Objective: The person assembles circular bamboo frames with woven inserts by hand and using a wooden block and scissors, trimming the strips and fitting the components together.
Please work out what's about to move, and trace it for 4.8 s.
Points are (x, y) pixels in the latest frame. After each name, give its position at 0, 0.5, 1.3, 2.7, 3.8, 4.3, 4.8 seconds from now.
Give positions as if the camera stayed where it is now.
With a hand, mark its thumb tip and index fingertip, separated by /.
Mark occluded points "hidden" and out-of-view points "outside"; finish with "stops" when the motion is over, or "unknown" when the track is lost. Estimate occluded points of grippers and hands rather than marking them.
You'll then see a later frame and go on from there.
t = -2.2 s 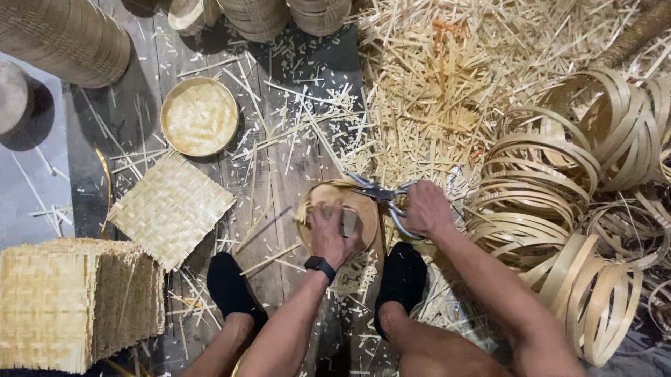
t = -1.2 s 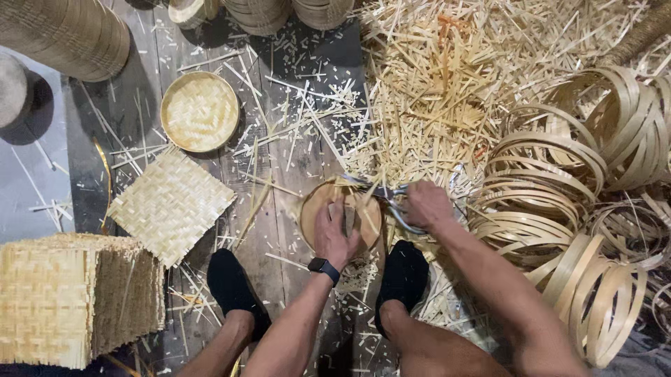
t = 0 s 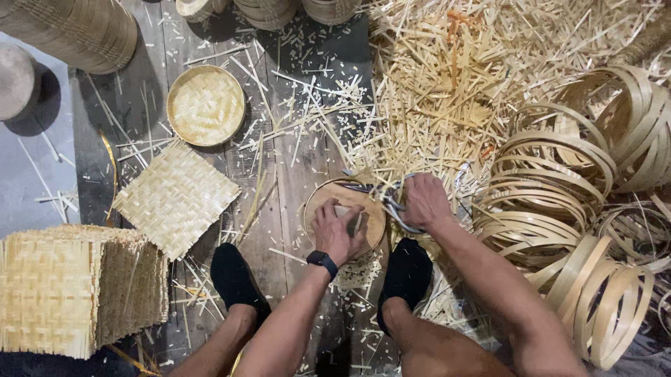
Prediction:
metal scissors: (386, 196) (388, 196) (443, 164) (451, 160) stops
round wooden mold with block handle: (345, 218) (344, 220) (342, 223) (349, 226) (361, 203) stops
round woven bamboo tray: (345, 218) (344, 220) (342, 222) (346, 229) (353, 205) stops
left hand: (364, 225)/(361, 209) (364, 234)/(361, 223) (345, 203)/(341, 182) (312, 223)/(305, 223) (339, 198)/(336, 182) (331, 185)/(333, 181) (331, 186)/(340, 186)
right hand: (401, 204)/(414, 185) (394, 208)/(414, 195) (431, 190)/(463, 177) (381, 227)/(387, 228) (352, 218)/(365, 210) (351, 212)/(372, 206) (361, 215)/(379, 206)

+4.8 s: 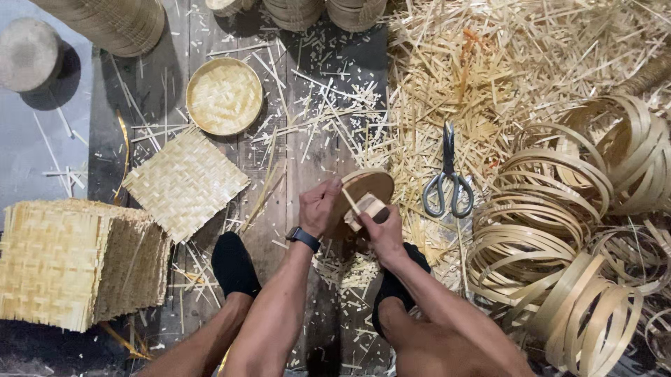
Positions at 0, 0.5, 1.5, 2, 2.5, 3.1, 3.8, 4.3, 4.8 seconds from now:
round wooden mold with block handle: (362, 203) (364, 210) (393, 215) (364, 219) (356, 207) stops
round woven bamboo tray: (356, 200) (359, 207) (311, 202) (281, 199) (327, 207) (332, 157) (224, 87) stops
square woven bamboo mat: (186, 183) (186, 183) (186, 183) (186, 183) (186, 183) (186, 183) (186, 183) (186, 167) (260, 164)
left hand: (335, 182)/(342, 185) (343, 182)/(348, 198) (271, 178)/(274, 176) (229, 172)/(244, 175) (300, 166)/(303, 169) (327, 204)/(336, 189) (241, 138)/(239, 118) (225, 192)/(200, 145) (234, 209)/(243, 195)
right hand: (361, 213)/(377, 207) (359, 222)/(382, 209) (422, 225)/(395, 206) (393, 236)/(390, 214) (381, 226)/(377, 225) (393, 235)/(392, 231) (396, 237)/(393, 233) (392, 233)/(390, 230) (398, 218)/(393, 219)

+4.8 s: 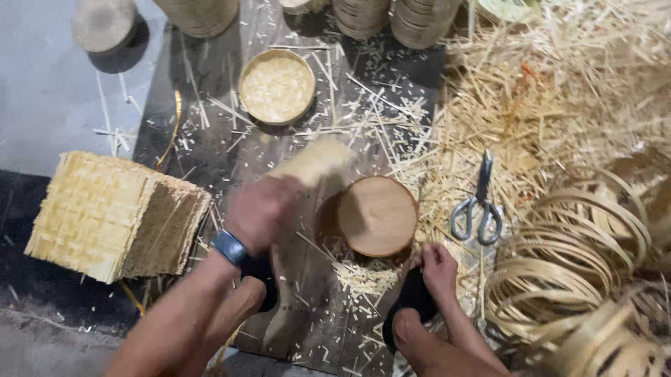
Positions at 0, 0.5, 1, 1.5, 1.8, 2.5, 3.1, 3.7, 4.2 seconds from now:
square woven bamboo mat: (309, 168) (379, 222) (377, 220) (377, 219) (377, 214) (378, 208) stops
bamboo strip ring: hidden hidden hidden hidden hidden outside outside (533, 316) (464, 252)
left hand: (281, 206)/(293, 194) (343, 225)/(326, 210) (339, 219)/(330, 213) (371, 263)/(371, 269) (361, 257)/(361, 256) (388, 280)/(384, 284) (384, 279)/(385, 279) (428, 194)/(453, 207) (451, 265)/(452, 235)
right hand: (425, 244)/(419, 243) (418, 234)/(424, 235) (415, 234)/(422, 236) (414, 233)/(421, 236) (449, 238)/(460, 235) outside/(638, 376) outside (585, 356)/(583, 353) (466, 268)/(476, 243)

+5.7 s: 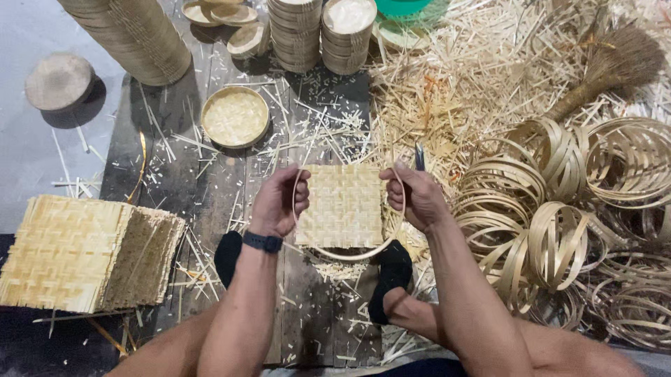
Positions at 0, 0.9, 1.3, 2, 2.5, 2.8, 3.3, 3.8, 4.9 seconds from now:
bamboo strip ring: (349, 204) (340, 207) (338, 209) (337, 216) (337, 218) (337, 216) (336, 216) (346, 214) (337, 216)
left hand: (295, 166)/(304, 179) (289, 178)/(296, 194) (300, 200)/(296, 199) (301, 211)/(296, 208) (303, 213)/(298, 211) (302, 214)/(296, 211) (309, 200)/(302, 193) (339, 184)/(337, 184) (338, 183)/(332, 189)
right hand: (398, 161)/(380, 176) (388, 167)/(384, 186) (372, 203)/(376, 199) (372, 212)/(376, 207) (372, 213)/(376, 209) (372, 213)/(376, 210) (342, 229)/(359, 196) (323, 249)/(327, 218) (352, 177)/(358, 183)

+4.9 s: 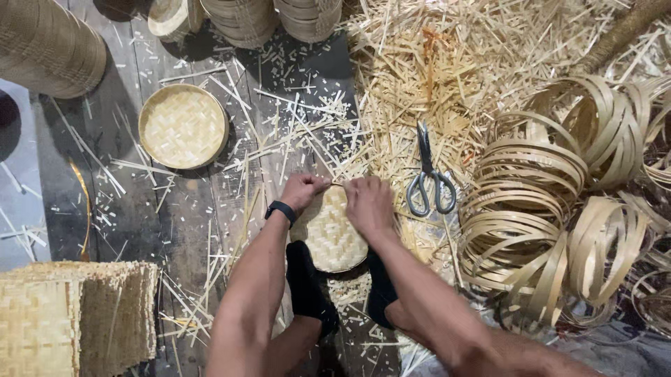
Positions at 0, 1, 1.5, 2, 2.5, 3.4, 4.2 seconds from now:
metal scissors: (428, 172) (428, 172) (428, 172) (417, 178) (419, 210) (379, 215) (370, 211)
round wooden mold with block handle: hidden hidden (326, 213) (317, 233) (325, 231) (329, 231) (330, 239)
square woven bamboo mat: (332, 225) (331, 228) (329, 226) (317, 237) (323, 232) (327, 231) (329, 239)
bamboo strip ring: (332, 227) (331, 229) (324, 232) (316, 235) (324, 231) (329, 231) (330, 239)
left hand: (329, 180)/(322, 188) (316, 183)/(319, 184) (315, 250)/(322, 236) (347, 244)/(301, 212) (336, 252)/(330, 208) (351, 238)/(316, 209) (345, 248)/(333, 213)
right hand: (342, 183)/(352, 185) (351, 177)/(356, 193) (455, 210)/(463, 208) (416, 211)/(433, 196) (402, 227)/(407, 237) (390, 234)/(408, 220) (383, 222)/(398, 209)

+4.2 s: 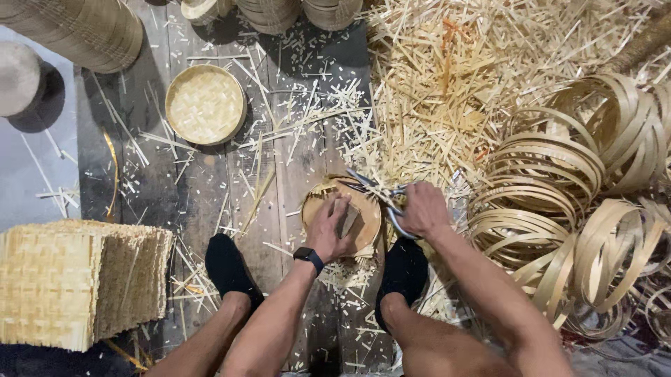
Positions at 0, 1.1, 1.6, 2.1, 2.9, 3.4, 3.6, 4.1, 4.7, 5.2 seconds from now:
metal scissors: (386, 197) (398, 199) (398, 200) (397, 197) (384, 199) (383, 201) (393, 200) (392, 202) (425, 182) (434, 186)
round wooden mold with block handle: (342, 217) (339, 220) (336, 218) (338, 217) (341, 224) (338, 224) (333, 220) (338, 221) (344, 224) (357, 229)
square woven bamboo mat: (340, 215) (338, 219) (335, 217) (337, 216) (341, 223) (338, 224) (333, 220) (338, 221) (344, 224) (357, 229)
bamboo strip ring: (342, 217) (339, 220) (336, 218) (338, 217) (341, 224) (338, 224) (333, 220) (338, 221) (344, 224) (357, 229)
left hand: (356, 228)/(347, 192) (348, 235)/(354, 210) (347, 249)/(337, 198) (355, 230)/(322, 194) (347, 236)/(348, 199) (343, 244)/(355, 207) (357, 225)/(334, 197) (352, 240)/(351, 209) (336, 191)/(326, 181) (357, 188)/(348, 185)
right hand: (397, 207)/(414, 197) (407, 208)/(420, 201) (409, 208)/(424, 203) (417, 205)/(422, 198) (398, 214)/(413, 202) (405, 205)/(409, 196) (411, 206)/(421, 197) (406, 213)/(423, 201) (421, 208)/(436, 195) (383, 213)/(388, 217)

